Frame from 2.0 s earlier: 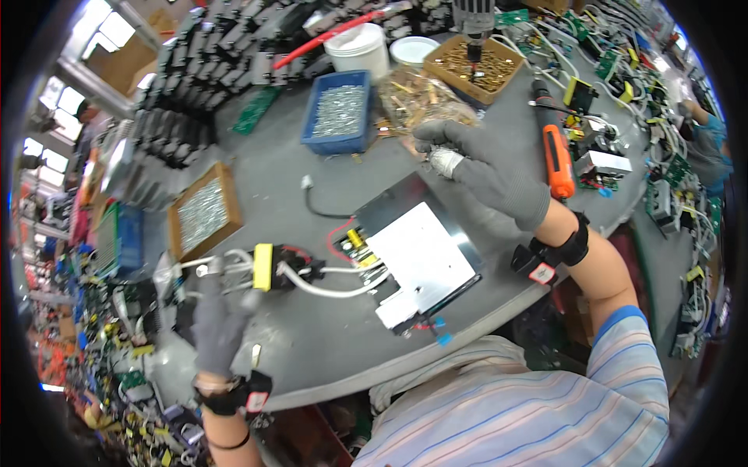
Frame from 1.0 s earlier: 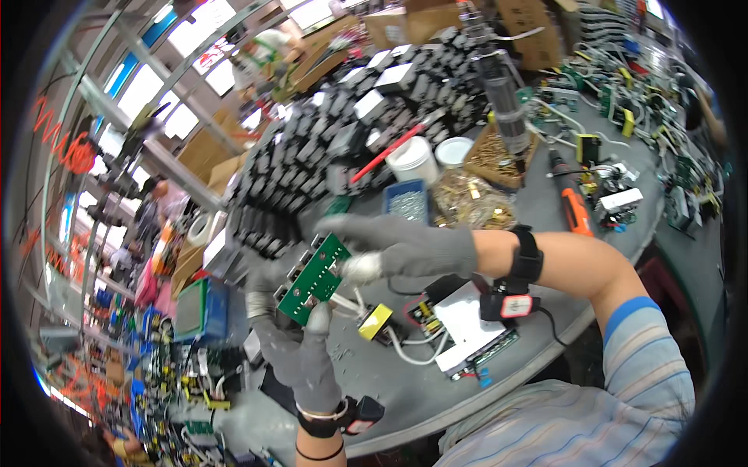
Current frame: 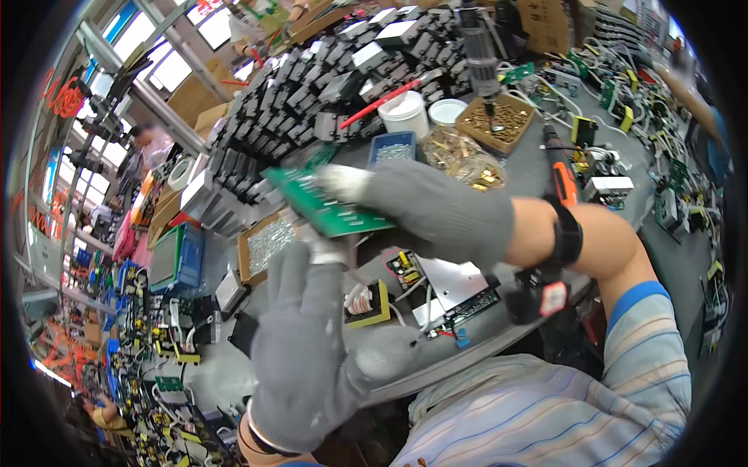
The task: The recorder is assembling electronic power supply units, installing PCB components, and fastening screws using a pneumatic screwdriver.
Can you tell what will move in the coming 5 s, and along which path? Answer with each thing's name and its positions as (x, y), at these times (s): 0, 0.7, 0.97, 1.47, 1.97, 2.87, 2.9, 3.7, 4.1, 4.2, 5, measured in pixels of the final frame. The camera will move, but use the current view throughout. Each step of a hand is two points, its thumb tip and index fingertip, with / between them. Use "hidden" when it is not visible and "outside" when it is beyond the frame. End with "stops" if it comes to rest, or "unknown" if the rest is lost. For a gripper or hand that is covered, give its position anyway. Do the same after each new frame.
green circuit board with four transistors and white wires: (327, 204) (449, 192) (416, 213) (426, 276) (395, 224) (351, 293) (357, 308) (399, 220) (386, 254) (371, 251) (364, 251)
yellow and black transformer: (368, 304) (371, 303) (371, 306) (399, 331) stops
left hand: (330, 277)/(320, 247) (325, 272)/(316, 254) (352, 269)/(348, 249) (374, 224)/(395, 220) (363, 206)/(362, 202) (315, 257)/(317, 218) (346, 298)/(328, 238) (374, 252)/(383, 206) (362, 275)/(339, 221) (354, 268)/(329, 216) (345, 274)/(321, 225)
right hand: (340, 193)/(334, 219) (475, 159)/(445, 203) (461, 182)/(421, 235) (434, 270)/(425, 267) (372, 214)/(377, 220) (352, 267)/(368, 252) (363, 290)/(380, 272) (483, 209)/(491, 202) (489, 183)/(486, 179) (503, 188)/(501, 185) (411, 256)/(415, 253)

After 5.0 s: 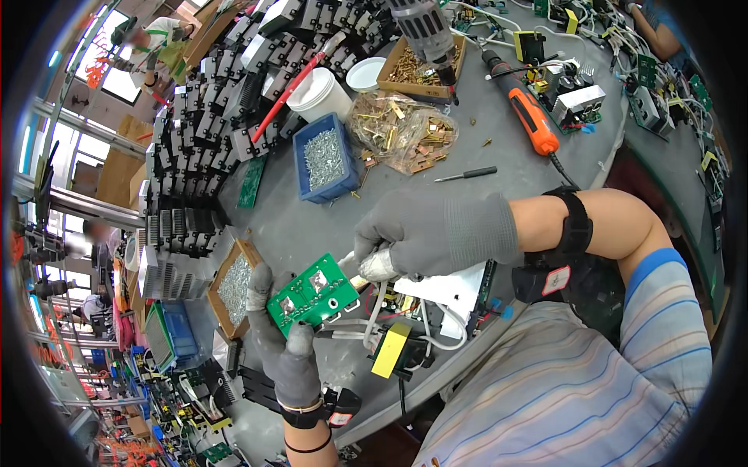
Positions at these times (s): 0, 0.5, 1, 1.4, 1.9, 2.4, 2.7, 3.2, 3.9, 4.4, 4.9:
green circuit board with four transistors and white wires: (312, 297) (315, 300) (299, 295) (320, 287) (331, 286) (329, 280) (326, 281) (321, 294) stops
flat brass clamp strip: hidden hidden hidden hidden hidden (418, 143) (338, 184) (290, 296) (309, 328) (319, 325) (330, 322)
left hand: (302, 331)/(265, 270) (313, 335)/(268, 273) (296, 336)/(253, 272) (325, 320)/(266, 268) (345, 323)/(286, 276) (340, 315)/(303, 276) (339, 315)/(308, 275) (279, 319)/(282, 300) (290, 335)/(300, 319) (308, 329)/(305, 321) (304, 336)/(307, 316)
right hand: (370, 278)/(377, 266) (359, 294)/(354, 265) (415, 171)/(410, 155) (440, 135)/(433, 128) (434, 133)/(429, 126) (433, 125)/(423, 124) (346, 169)/(343, 164) (331, 312)/(303, 274) (358, 309)/(296, 288) (362, 305)/(298, 282) (347, 314)/(291, 285)

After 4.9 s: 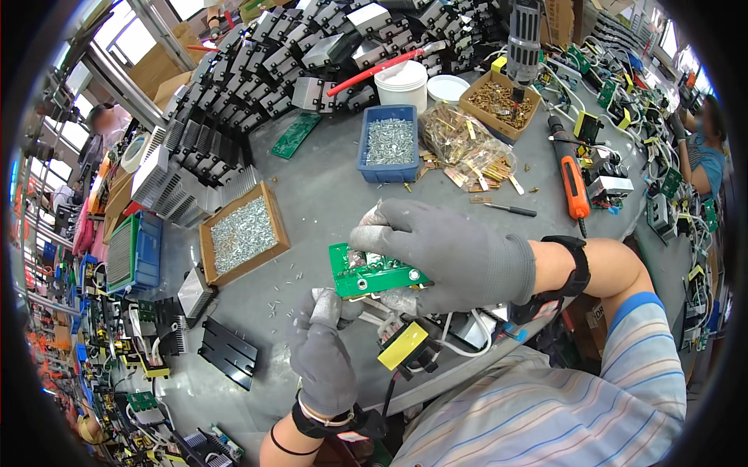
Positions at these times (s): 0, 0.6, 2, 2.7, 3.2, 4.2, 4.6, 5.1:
green circuit board with four transistors and white wires: (376, 267) (376, 267) (374, 213) (388, 237) (393, 232) (419, 225) (402, 221) (400, 211)
red-handled brush: (382, 68) (382, 68) (382, 68) outside (437, 27) (441, 26) (443, 30) (420, 46)
left hand: (323, 304)/(328, 285) (366, 309)/(345, 296) (356, 224)/(358, 218) (378, 251)/(337, 195) (385, 250)/(354, 216) (397, 248)/(368, 214) (379, 247)/(351, 215) (375, 235)/(352, 212)
right hand: (393, 293)/(353, 241) (387, 289)/(357, 231) (395, 215)/(412, 216) outside outside/(447, 10) (436, 15)/(431, 27) (448, 14)/(441, 26) outside/(413, 5)

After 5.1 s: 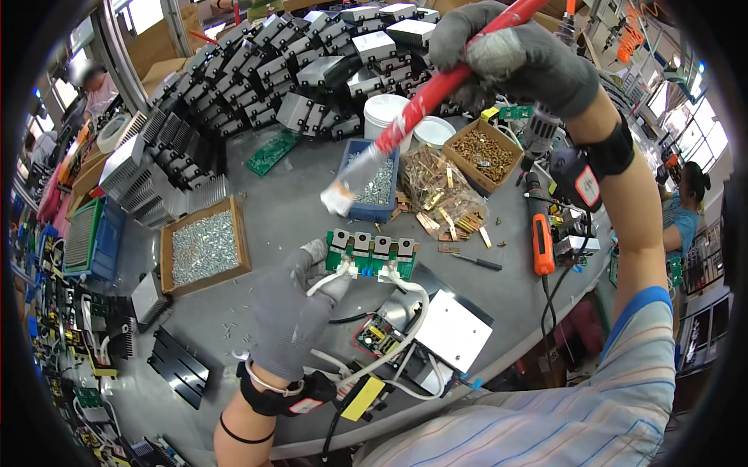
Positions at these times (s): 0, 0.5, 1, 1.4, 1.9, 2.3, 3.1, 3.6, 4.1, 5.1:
green circuit board with four transistors and white wires: (370, 253) (383, 260) (381, 259) (380, 258) (377, 258) (378, 257) (374, 259) (408, 268) (402, 276) (347, 333)
red-handled brush: (430, 96) (393, 139) (424, 140) (455, 150) (460, 134) (432, 140) (400, 27) (383, 123) stops
small black-handled screwdriver: hidden hidden hidden hidden hidden hidden hidden hidden (487, 239) (533, 310)
left hand: (343, 275)/(321, 247) (359, 282)/(340, 255) (354, 282)/(334, 250) (351, 282)/(331, 250) (348, 282)/(329, 250) (345, 282)/(326, 250) (346, 281)/(329, 248) (375, 281)/(360, 239) (374, 286)/(354, 245) (290, 337)/(272, 296)
right hand: (473, 42)/(434, 50) (413, 106)/(398, 124) (423, 119)/(406, 124) (457, 119)/(439, 129) (436, 70)/(460, 100) (396, 78)/(434, 119) (405, 54)/(411, 52) (407, 149)/(405, 135) (503, 253)/(500, 245) (558, 322)/(536, 307)

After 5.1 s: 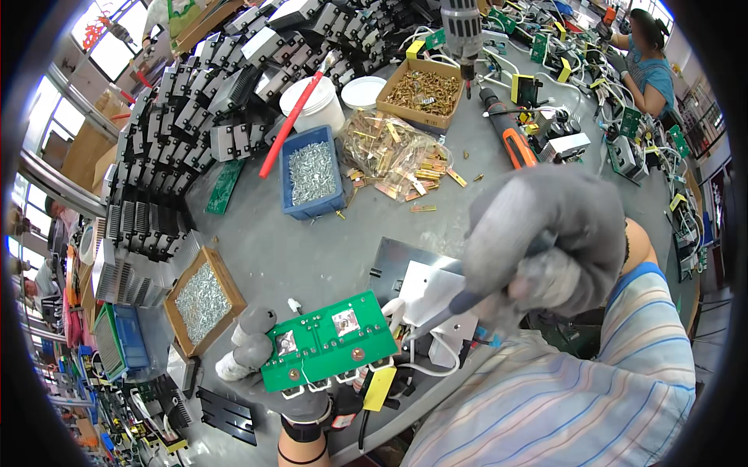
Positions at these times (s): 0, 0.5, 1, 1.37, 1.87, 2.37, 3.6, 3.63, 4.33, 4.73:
green circuit board with four transistors and white wires: (328, 342) (331, 353) (331, 349) (331, 352) (300, 341) (316, 341) (310, 364) (311, 365) (318, 353) (321, 354)
small black-handled screwdriver: (442, 318) (429, 345) (412, 383) (415, 412) (421, 361) hidden hidden hidden (433, 399) (404, 406)
left hand: (270, 368)/(250, 333) (273, 391)/(251, 358) (282, 369)/(251, 353) (278, 378)/(258, 358) (239, 365)/(228, 337) (272, 361)/(241, 349) (253, 381)/(234, 355) (256, 382)/(234, 356) (267, 372)/(251, 363) (265, 380)/(254, 366)
right hand: (508, 311)/(477, 290) (461, 362)/(445, 324) (440, 417)/(436, 379) (459, 456)/(451, 421) (454, 384)/(444, 360) (387, 336)/(382, 319) (377, 335)/(347, 331) (378, 339)/(350, 335) outside/(443, 419) (419, 443)/(394, 415)

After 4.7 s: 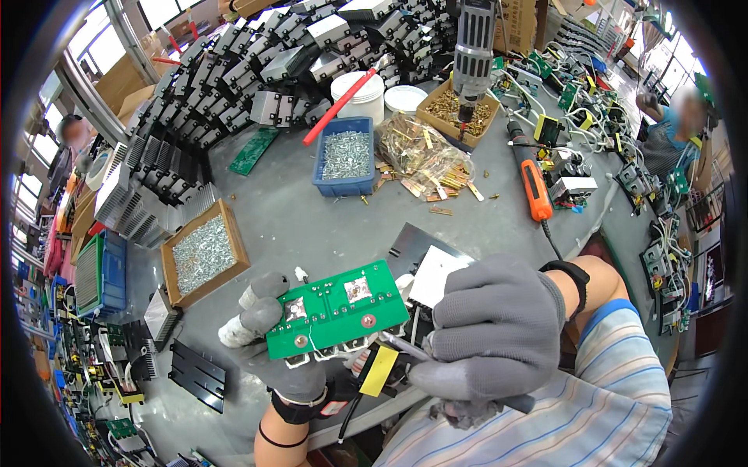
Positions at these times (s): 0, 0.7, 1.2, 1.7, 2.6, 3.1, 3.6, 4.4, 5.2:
green circuit board with four transistors and white wires: (337, 311) (330, 345) (342, 336) (332, 337) (353, 326) (356, 322) (361, 318) (326, 278) (329, 284)
small black-handled screwdriver: (427, 358) (413, 283) (430, 320) hidden hidden hidden hidden (376, 332) (364, 333)
small brass screw: hidden hidden hidden hidden hidden hidden (398, 321) (359, 268) (361, 276)
left hand: (273, 327)/(263, 311) (304, 346)/(285, 335) (317, 341)/(295, 337) (273, 334)/(267, 330) (285, 339)/(290, 342) (335, 338)/(300, 331) (326, 335)/(303, 330) (290, 297)/(261, 284) (293, 302)/(261, 285)
right hand: (435, 402)/(416, 367) (395, 336)/(398, 310) (430, 358)/(390, 334) (432, 130)/(433, 124) (473, 207)/(464, 204) (428, 334)/(407, 323) (535, 139)/(485, 154) (399, 361)/(395, 354) (379, 359)/(378, 345)

